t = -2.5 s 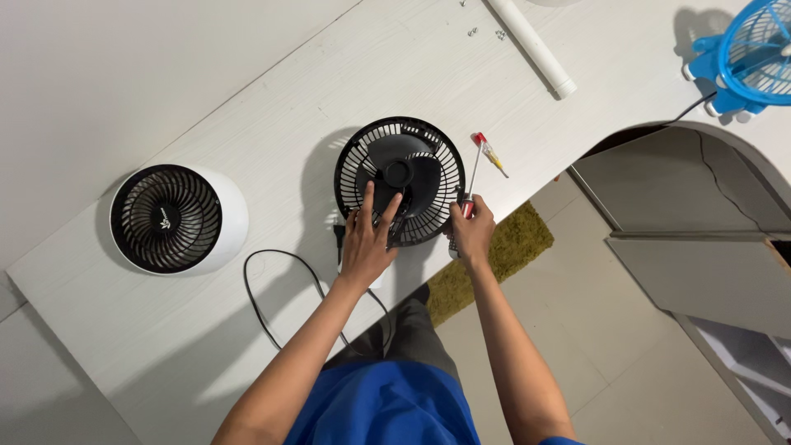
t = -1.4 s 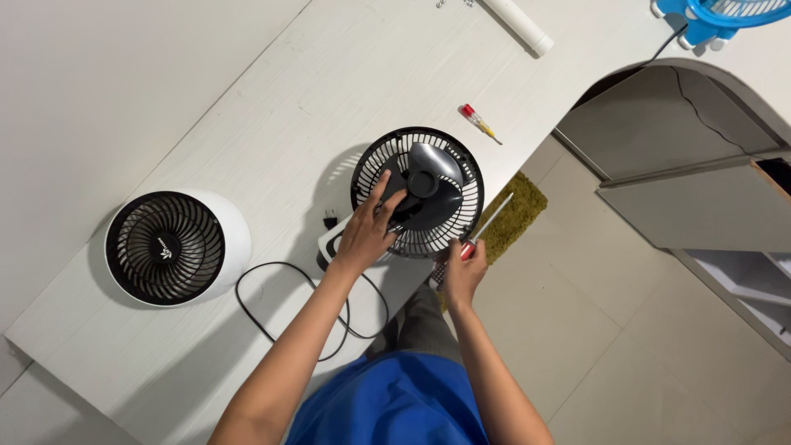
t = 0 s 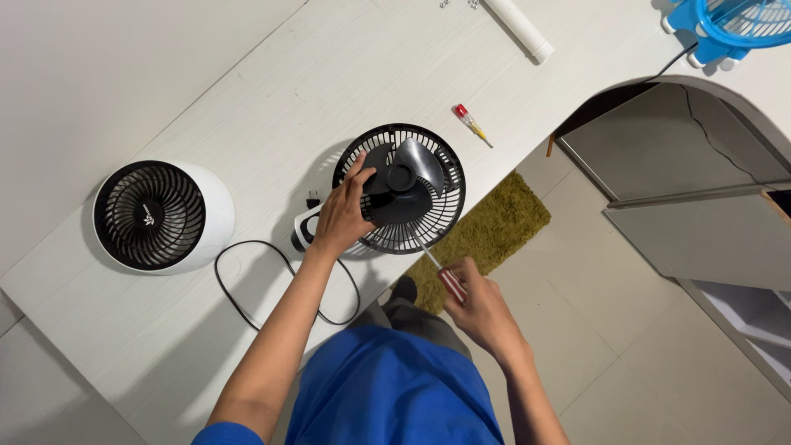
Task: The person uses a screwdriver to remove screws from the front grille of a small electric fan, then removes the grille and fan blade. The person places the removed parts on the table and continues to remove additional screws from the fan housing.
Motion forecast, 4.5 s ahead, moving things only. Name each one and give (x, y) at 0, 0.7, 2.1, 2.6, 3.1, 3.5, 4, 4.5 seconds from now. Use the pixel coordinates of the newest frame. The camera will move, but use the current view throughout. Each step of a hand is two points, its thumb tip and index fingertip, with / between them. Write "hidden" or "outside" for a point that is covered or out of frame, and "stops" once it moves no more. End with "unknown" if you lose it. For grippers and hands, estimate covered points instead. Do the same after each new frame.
black fan housing with blade and white base: (397, 189) (394, 180) (393, 181) (391, 178) stops
screwdriver with red, white and black handle: (447, 279) (424, 241) (417, 239) (424, 243) (438, 240) (443, 241) (445, 242) (464, 242)
left hand: (395, 221)/(372, 170) (385, 215)/(377, 173) (385, 214)/(381, 175) (382, 213)/(379, 174) (374, 208)/(369, 174) (377, 216)/(376, 206) (379, 217)/(379, 211) (369, 210)/(371, 206)
right hand: (447, 297)/(451, 271) (424, 248)/(429, 236) (417, 249)/(424, 237) (430, 256)/(434, 244) (450, 255)/(456, 242) (460, 255)/(462, 243) (461, 256)/(463, 245) (488, 259)/(487, 249)

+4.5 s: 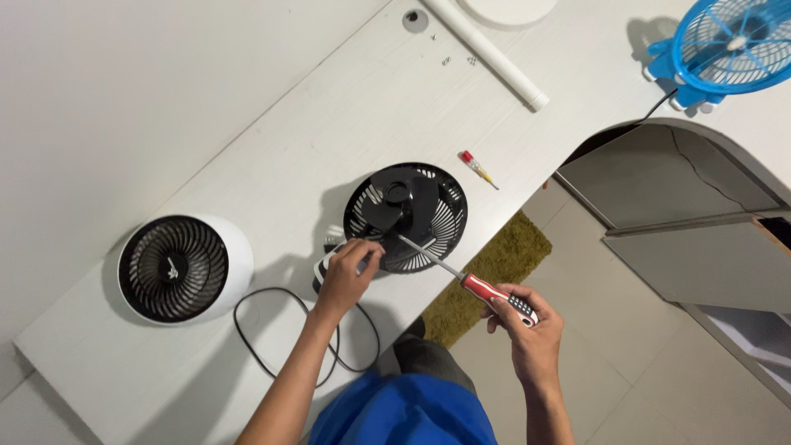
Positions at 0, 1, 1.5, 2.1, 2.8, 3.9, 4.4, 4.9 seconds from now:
black fan housing with blade and white base: (404, 219) (404, 219) (404, 219) (404, 219) (404, 219) (417, 241) (418, 248) (417, 256)
screwdriver with red, white and black handle: (473, 283) (536, 168) (532, 116) (531, 106) (533, 112) (488, 217) (494, 267) (485, 281)
small metal screw: hidden (523, 168) hidden hidden (492, 93) stops
left hand: (380, 254)/(381, 249) (517, 167)/(519, 163) (499, 118)/(501, 120) (484, 107)/(489, 99) (493, 106)/(487, 84) (430, 228)/(401, 189) (444, 256)/(446, 221) (426, 264)/(434, 244)
right hand: (498, 300)/(496, 289) (537, 188)/(534, 166) (533, 129)/(529, 115) (532, 118)/(529, 105) (536, 128)/(532, 113) (474, 227)/(476, 219) (476, 265)/(482, 257) (470, 281)/(477, 270)

